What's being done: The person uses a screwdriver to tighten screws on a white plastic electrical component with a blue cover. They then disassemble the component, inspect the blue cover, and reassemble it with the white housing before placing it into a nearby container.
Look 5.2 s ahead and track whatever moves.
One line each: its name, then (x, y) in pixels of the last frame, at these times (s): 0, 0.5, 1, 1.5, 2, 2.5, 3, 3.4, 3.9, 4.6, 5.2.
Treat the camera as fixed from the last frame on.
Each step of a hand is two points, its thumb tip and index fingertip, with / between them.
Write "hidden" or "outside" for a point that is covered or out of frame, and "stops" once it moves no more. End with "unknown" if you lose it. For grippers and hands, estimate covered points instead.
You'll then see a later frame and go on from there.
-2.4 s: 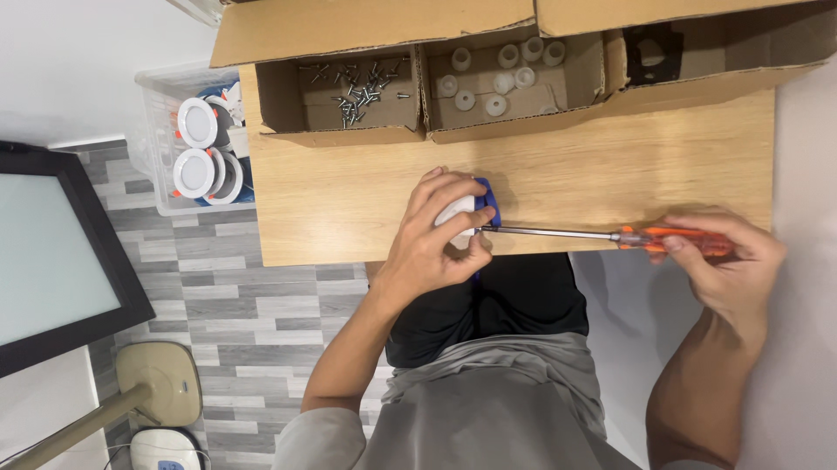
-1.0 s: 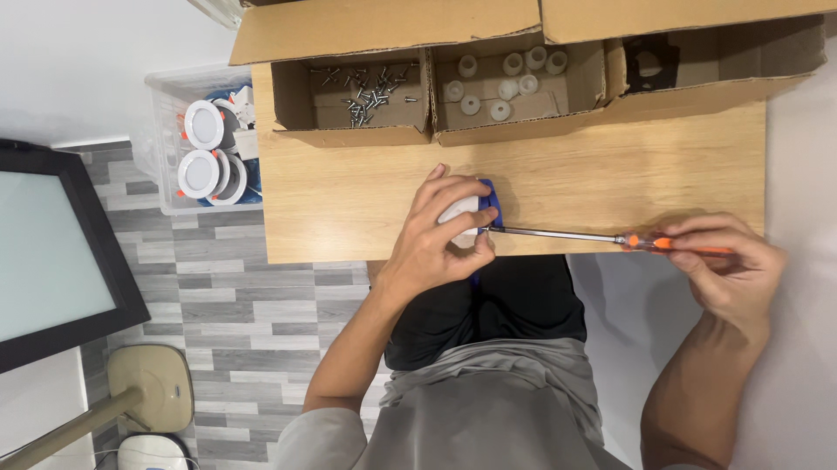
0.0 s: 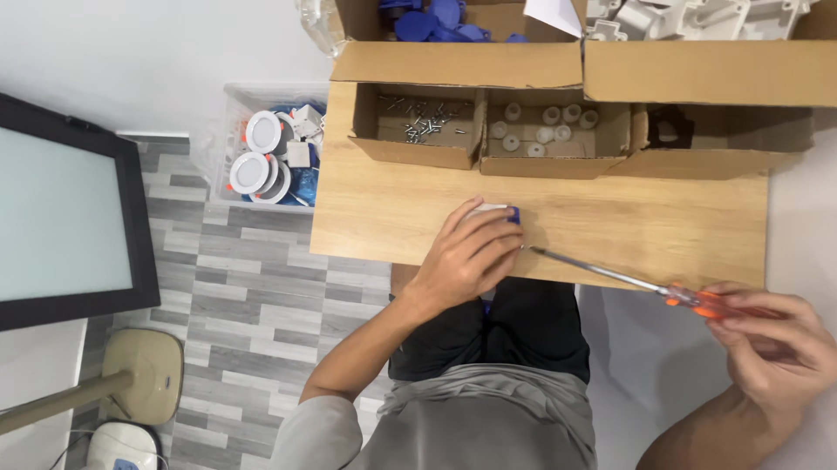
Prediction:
orange-handled screwdriver: (662, 290) (646, 242) (615, 226) (607, 221) (619, 225) (653, 202) (724, 154) (626, 191) (644, 197) outside outside
blue socket cover with black terminal block: (514, 222) (513, 230) (517, 230) (511, 211) (577, 243) (768, 211) outside outside outside outside outside
white plastic housing: (489, 219) (485, 229) (498, 236) (503, 223) (508, 207) stops
black rubber gasket: hidden hidden hidden hidden hidden hidden (801, 146) (676, 128) (676, 128) hidden hidden
left hand: (519, 248)/(519, 242) (465, 154)/(436, 135) (526, 255)/(527, 210) (523, 241)/(530, 206) (583, 289)/(605, 237) (774, 272)/outside (645, 75)/outside outside outside outside outside
right hand: (713, 319)/(727, 320) (694, 264)/(703, 266) (654, 251)/(665, 237) (643, 246)/(648, 239) (639, 242)/(643, 216) outside outside (613, 213)/(613, 208) (619, 222)/(616, 208) (651, 41)/(614, 45) (677, 39)/(607, 39)

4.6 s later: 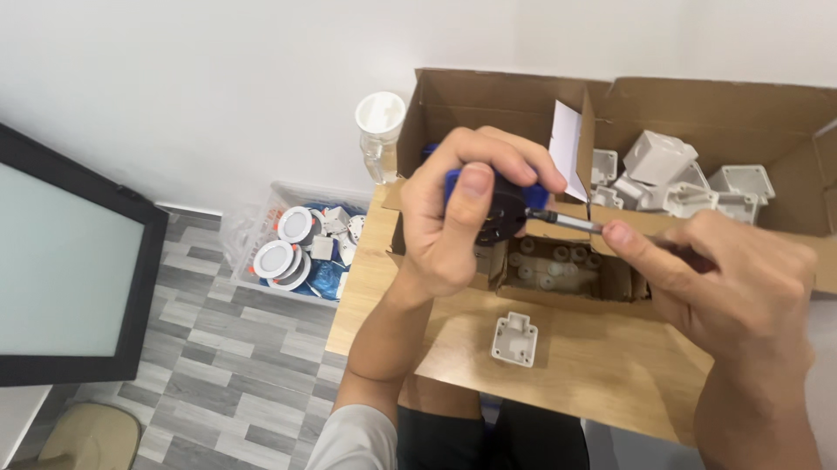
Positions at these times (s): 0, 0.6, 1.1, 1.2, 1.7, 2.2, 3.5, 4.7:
orange-handled screwdriver: (660, 243) (712, 219) (682, 228) (683, 223) (691, 230) (627, 248) (663, 243) (647, 246)
blue socket cover with black terminal block: (497, 204) (529, 195) (519, 177) (519, 169) (522, 179) (509, 181) (518, 174) (511, 185)
left hand: (479, 171)/(524, 178) (534, 150)/(558, 188) (524, 134)/(546, 166) (519, 124)/(541, 159) (528, 126)/(547, 169) (521, 138)/(535, 180) (515, 120)/(543, 158) (510, 136)/(539, 173)
right hand: (638, 227)/(610, 229) (657, 232)/(605, 225) (667, 220)/(583, 207) (670, 210)/(584, 207) (617, 228)/(579, 212) (598, 239)/(555, 221) (628, 220)/(563, 221) (622, 217)/(553, 213)

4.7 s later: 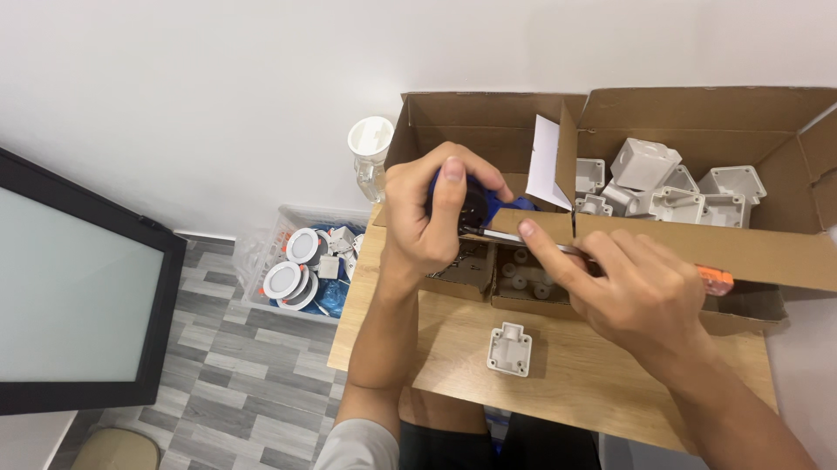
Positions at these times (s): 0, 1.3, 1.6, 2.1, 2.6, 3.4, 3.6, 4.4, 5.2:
orange-handled screwdriver: (588, 257) (680, 227) (677, 228) (668, 243) (646, 271) (639, 285) (638, 287) (693, 262) (628, 292)
blue socket cover with black terminal block: (468, 205) (484, 176) (493, 187) (494, 193) (564, 208) (572, 227) (572, 229) stops
left hand: (458, 161)/(497, 192) (503, 230)/(473, 128) (529, 236)/(489, 140) (530, 214)/(516, 150) (550, 232)/(596, 147) (560, 219)/(608, 168) (562, 224)/(608, 176) (548, 196)/(611, 199) (558, 199)/(617, 187)
right hand: (591, 229)/(522, 227) (661, 204)/(644, 182) (657, 206)/(638, 185) (619, 220)/(628, 186) (560, 260)/(605, 193) (557, 258)/(615, 213) (561, 255)/(609, 215) (619, 269)/(613, 216) (550, 263)/(589, 225)

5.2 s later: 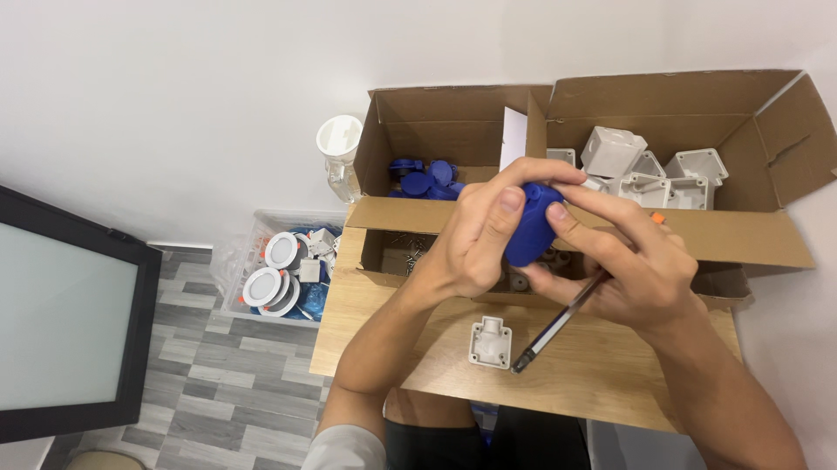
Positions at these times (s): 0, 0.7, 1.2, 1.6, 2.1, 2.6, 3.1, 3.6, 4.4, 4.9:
orange-handled screwdriver: (596, 281) (602, 279) (609, 292) (606, 285) (660, 286) (613, 290) (603, 291) (604, 291) (607, 294) (618, 301)
blue socket cover with black terminal block: (532, 225) (536, 225) (540, 238) (541, 231) (536, 230) (544, 231) (538, 234) (542, 233) (547, 236) (550, 247)
left hand: (517, 193)/(578, 177) (523, 198)/(579, 175) (520, 204)/(589, 187) (530, 214)/(592, 172) (510, 197)/(579, 158) (518, 188)/(586, 169) (521, 208)/(589, 173) (531, 217)/(594, 174) (536, 226)/(597, 173) (537, 221)/(602, 191)
right hand: (520, 256)/(556, 216) (526, 255)/(558, 215) (543, 280)/(562, 224) (537, 265)/(563, 219) (606, 264)/(576, 212) (555, 271)/(569, 216) (532, 268)/(561, 223) (533, 265)/(566, 223) (531, 266)/(569, 227) (541, 289)/(571, 235)

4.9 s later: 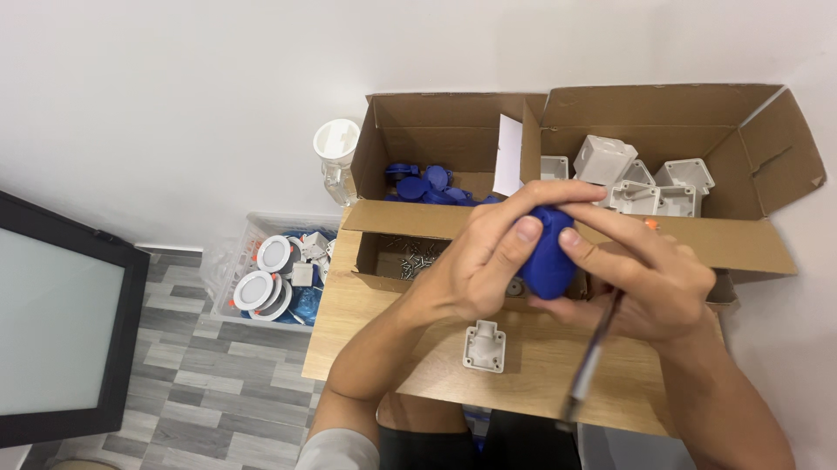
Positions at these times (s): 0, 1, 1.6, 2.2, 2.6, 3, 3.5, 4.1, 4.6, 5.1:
orange-handled screwdriver: (612, 304) (607, 291) (608, 294) (614, 295) (601, 296) (605, 298) (593, 279) (615, 264) (617, 271) (620, 271)
blue socket cover with black terminal block: (547, 251) (543, 242) (543, 248) (539, 249) (536, 241) (536, 249) (534, 225) (543, 220) (539, 229) (536, 217)
left hand: (537, 224)/(598, 196) (538, 216)/(596, 185) (543, 219)/(591, 191) (548, 232)/(591, 190) (555, 233)/(588, 186) (549, 232)/(589, 193) (542, 218)/(582, 164) (560, 255)/(565, 182) (552, 273)/(558, 167) (539, 251)/(557, 173)
right hand: (537, 292)/(567, 240) (531, 271)/(563, 236) (535, 280)/(561, 240) (540, 277)/(559, 239) (530, 268)/(555, 236) (531, 275)/(554, 235) (534, 243)/(549, 221) (572, 237)/(575, 184) (553, 255)/(567, 209) (569, 244)/(572, 183)

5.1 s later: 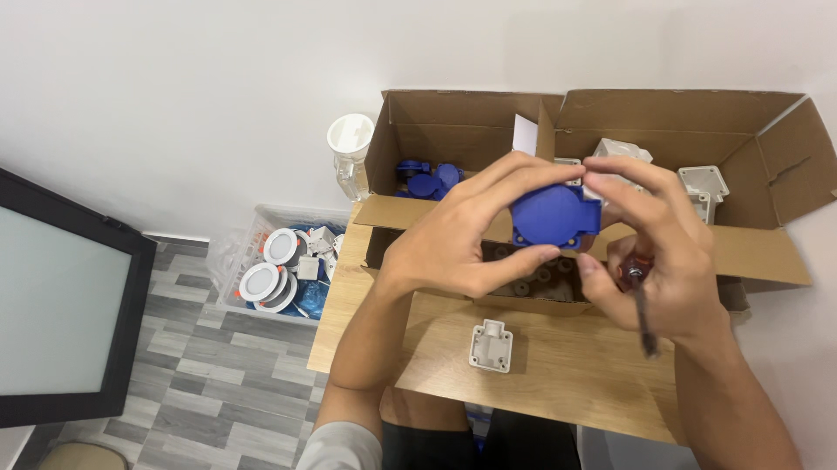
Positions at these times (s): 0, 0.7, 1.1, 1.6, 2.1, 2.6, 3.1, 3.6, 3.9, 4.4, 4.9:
orange-handled screwdriver: (637, 274) (620, 268) (524, 357) (533, 335) (627, 277) (619, 275) (634, 270) (646, 268) (658, 265) (674, 270) (667, 265)
blue socket cover with black terminal block: (553, 217) (523, 181) (450, 150) (469, 173) hidden hidden hidden hidden hidden hidden hidden
white plastic housing: (490, 346) (490, 346) (489, 347) (499, 341) (557, 225) (560, 212) (578, 203) (575, 191) (590, 202) (595, 222) (580, 196)
left hand: (556, 251)/(578, 173) (524, 209)/(539, 152) (468, 171)/(451, 137) (468, 156)/(460, 135) (565, 247)/(577, 174) (546, 247)/(584, 176) (543, 244)/(584, 161) (548, 229)/(571, 152) (549, 239)/(579, 162) (545, 245)/(574, 143) (541, 229)/(559, 140)
right hand: (585, 245)/(592, 184) (552, 234)/(599, 177) (488, 380)/(490, 337) (517, 369)/(486, 316) (568, 254)/(566, 205) (543, 287)/(583, 171) (561, 255)/(604, 164) (557, 247)/(606, 178) (601, 241)/(621, 158) (576, 248)/(624, 176) (578, 261)/(623, 172)

